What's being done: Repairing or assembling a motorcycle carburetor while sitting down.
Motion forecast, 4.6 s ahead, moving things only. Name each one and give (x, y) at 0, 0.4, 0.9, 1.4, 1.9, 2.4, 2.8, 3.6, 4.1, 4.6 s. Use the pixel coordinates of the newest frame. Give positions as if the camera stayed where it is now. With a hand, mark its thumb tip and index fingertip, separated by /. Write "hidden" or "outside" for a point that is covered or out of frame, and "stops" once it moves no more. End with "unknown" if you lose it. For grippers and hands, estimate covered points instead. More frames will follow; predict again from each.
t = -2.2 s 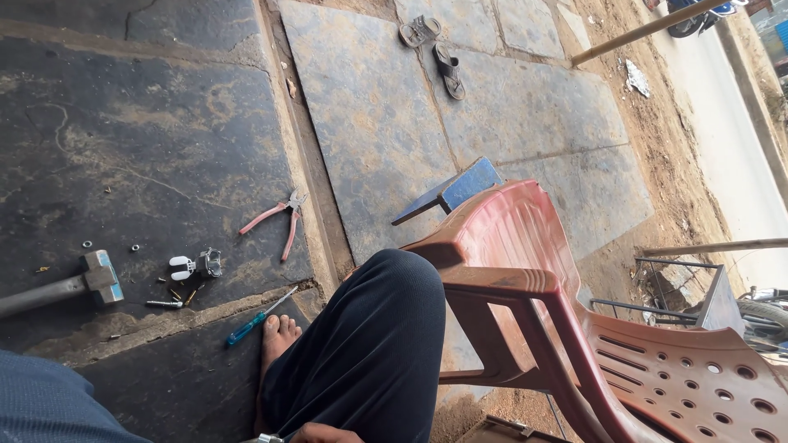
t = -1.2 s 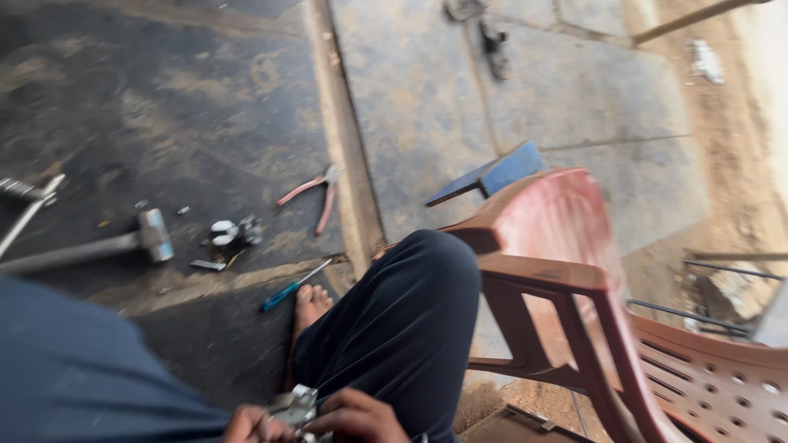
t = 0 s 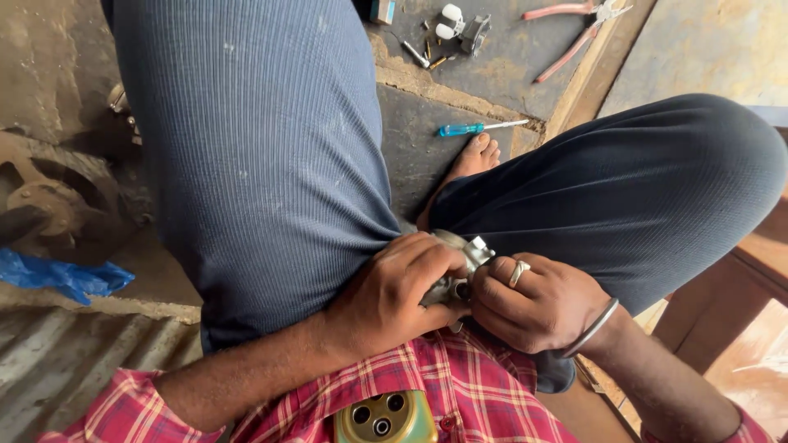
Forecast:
silver carburetor body: (458, 271) (458, 262) (460, 269) (455, 267) (474, 275) (478, 274) (477, 272) (459, 265) (459, 257) (454, 256)
left hand: (467, 315)/(458, 270) (467, 302)/(444, 287) (467, 309)/(462, 288) (458, 307)/(457, 287) (469, 314)/(475, 293) (475, 317)/(465, 311) (470, 312)/(466, 310) (460, 305)/(465, 281) (459, 305)/(455, 275) (460, 294)/(449, 274)
right hand: (488, 302)/(478, 293) (487, 294)/(485, 290) (485, 299)/(484, 304) (505, 311)/(516, 294) (445, 205)/(427, 204) (411, 243)/(393, 257) (408, 263)/(391, 270) (465, 294)/(478, 279) (465, 297)/(472, 271) (460, 294)/(467, 274)

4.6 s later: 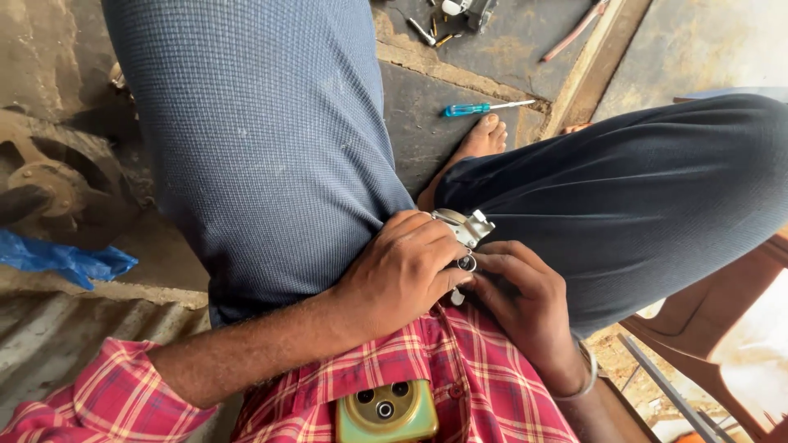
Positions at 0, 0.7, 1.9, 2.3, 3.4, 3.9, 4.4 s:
silver carburetor body: (463, 241) (457, 239) (472, 250) (473, 244) (499, 255) (496, 254) (491, 245)
left hand: (468, 279)/(458, 260) (478, 282)/(446, 268) (476, 284)/(463, 280) (477, 292)/(463, 260) (499, 303)/(498, 272) (493, 290)/(492, 269) (479, 270)/(478, 256)
right hand: (468, 280)/(476, 260) (461, 283)/(475, 262) (490, 255)/(488, 266) (488, 255)/(488, 265) (524, 268)/(519, 280) (516, 273)/(517, 257) (495, 299)/(489, 291)

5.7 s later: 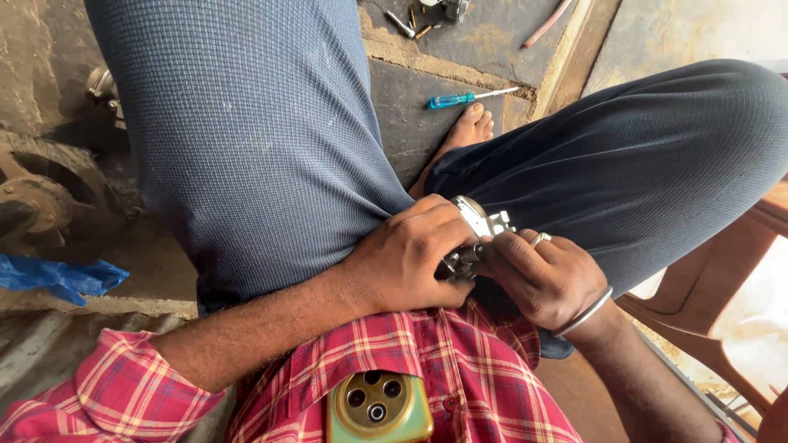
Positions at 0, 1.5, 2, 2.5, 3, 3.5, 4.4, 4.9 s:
left hand: (465, 279)/(470, 240) (473, 272)/(451, 238) (469, 265)/(456, 239) (463, 265)/(461, 244) (464, 266)/(467, 243) (464, 265)/(475, 247) (459, 258)/(454, 235) (460, 270)/(458, 243)
right hand: (489, 273)/(484, 250) (484, 261)/(482, 252) (484, 264)/(484, 256) (484, 271)/(477, 266) (490, 271)/(480, 262) (473, 275)/(474, 272) (467, 262)/(475, 260) (473, 269)/(474, 253)

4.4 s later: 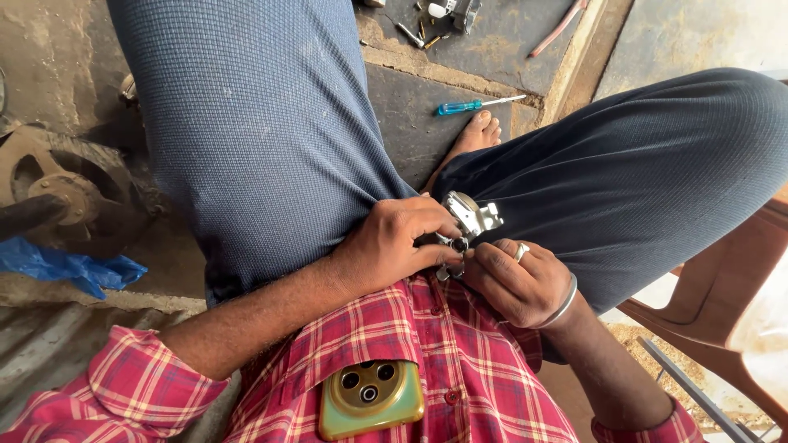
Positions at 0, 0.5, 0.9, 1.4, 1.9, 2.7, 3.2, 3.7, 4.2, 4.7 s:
silver carburetor body: (463, 228) (464, 229) (458, 229) (461, 234) (451, 232) (459, 241) (456, 245) (453, 244) (466, 231) (442, 193)
left hand: (456, 258)/(452, 234) (457, 269)/(455, 243) (461, 272)/(454, 244) (455, 263)/(462, 248) (455, 280)/(455, 196) (449, 293)/(458, 192) (444, 289)/(449, 202) (445, 290)/(455, 195) (446, 259)/(448, 220) (452, 229)/(456, 200)
right hand: (464, 262)/(472, 259) (469, 269)/(470, 252) (469, 261)/(473, 229) (497, 261)/(474, 244) (481, 261)/(479, 238) (469, 279)/(486, 259) (454, 274)/(472, 268) (460, 262)/(472, 269) (448, 258)/(458, 255) (461, 227)/(472, 232)

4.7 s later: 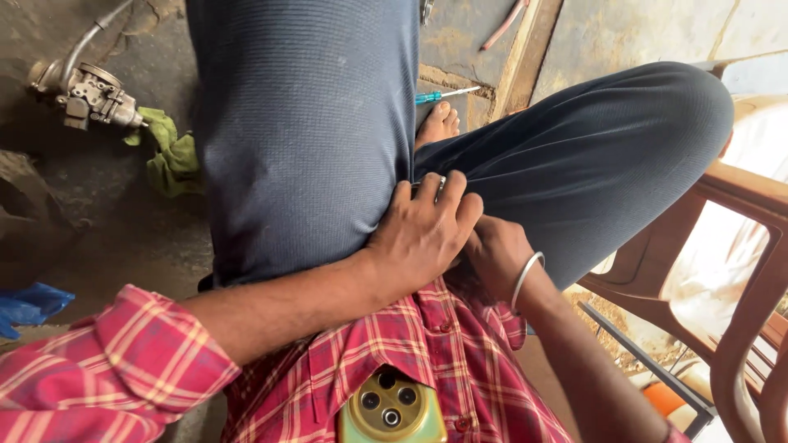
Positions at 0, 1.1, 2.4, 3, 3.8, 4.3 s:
silver carburetor body: (441, 191) (440, 185) (447, 203) (449, 206) (447, 194) (444, 193)
small silver metal cover: hidden hidden hidden hidden (499, 223) (490, 198)
left hand: (456, 226)/(460, 197) (458, 225)/(465, 197) (456, 232)/(458, 208) (454, 233)/(453, 218) (449, 228)/(451, 204) (447, 220)/(447, 199)
right hand: (459, 224)/(464, 229) (451, 216)/(456, 223) (472, 250)/(463, 233) (467, 259)/(464, 236) (514, 225)/(499, 206) (523, 198)/(490, 183)

